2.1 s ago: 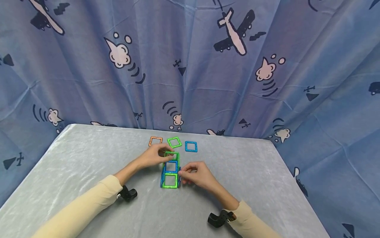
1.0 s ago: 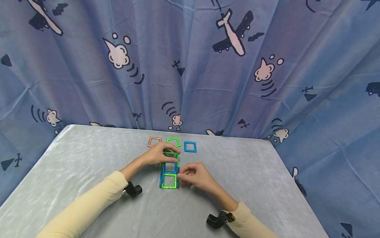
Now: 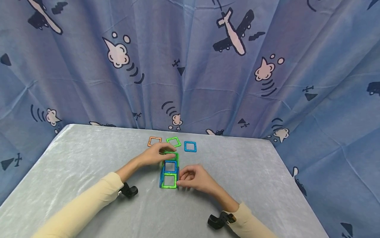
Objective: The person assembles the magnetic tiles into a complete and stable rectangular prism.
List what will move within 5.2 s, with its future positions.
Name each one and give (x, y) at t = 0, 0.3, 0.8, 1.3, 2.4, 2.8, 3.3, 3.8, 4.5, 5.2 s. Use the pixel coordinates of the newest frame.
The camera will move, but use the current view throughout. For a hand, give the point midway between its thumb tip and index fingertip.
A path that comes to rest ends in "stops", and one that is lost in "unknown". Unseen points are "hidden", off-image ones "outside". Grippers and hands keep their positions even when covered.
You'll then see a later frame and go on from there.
blue square magnetic tile: (190, 147) (190, 147) (190, 147) (190, 147) (190, 147) (190, 147) (191, 147) (190, 147) (194, 149) (201, 157)
left hand: (182, 153) (176, 154) (166, 157) (162, 166) (163, 170) (165, 162) (168, 163) stops
right hand: (184, 180) (184, 184) (189, 177) (193, 167) (198, 158) (200, 150) (197, 149) (196, 151) (202, 151) (209, 153)

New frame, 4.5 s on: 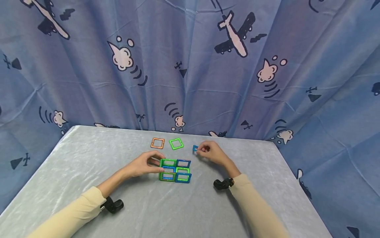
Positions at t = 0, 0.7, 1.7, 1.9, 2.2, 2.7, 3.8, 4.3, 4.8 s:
blue square magnetic tile: (197, 150) (203, 158) (205, 167) (203, 170) (202, 171) (202, 171) (199, 172) (196, 173) (195, 173)
right hand: (204, 152) (211, 154) (214, 162) (212, 164) (212, 166) (211, 166) (208, 167) (204, 168) (202, 168)

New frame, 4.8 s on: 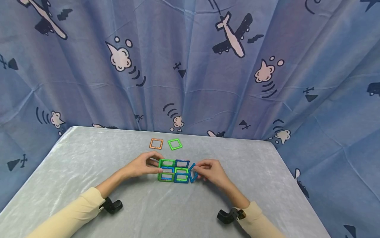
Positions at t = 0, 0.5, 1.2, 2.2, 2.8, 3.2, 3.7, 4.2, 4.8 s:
left hand: (169, 165) (169, 165) (169, 165) (175, 161) (184, 162) (185, 162) (187, 163) (176, 158) (161, 146)

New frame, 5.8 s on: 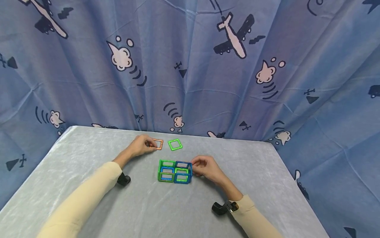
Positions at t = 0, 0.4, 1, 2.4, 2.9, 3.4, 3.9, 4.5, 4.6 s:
orange square magnetic tile: (156, 144) (154, 143) (161, 153) (167, 166) stops
left hand: (163, 149) (162, 148) (167, 159) (176, 171) (172, 164) (172, 166) stops
right hand: (197, 166) (197, 166) (197, 166) (197, 166) (197, 166) (198, 165) (197, 155) (188, 148) (187, 148)

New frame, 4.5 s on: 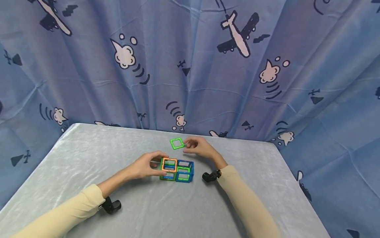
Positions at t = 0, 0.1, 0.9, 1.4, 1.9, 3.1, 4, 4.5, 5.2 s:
green square magnetic tile: (177, 143) (177, 143) (178, 144) (182, 144) (193, 144) (191, 163) (186, 166) stops
right hand: (190, 147) (189, 147) (186, 149) (188, 148) (198, 149) (196, 169) (190, 173) (191, 172) (201, 168)

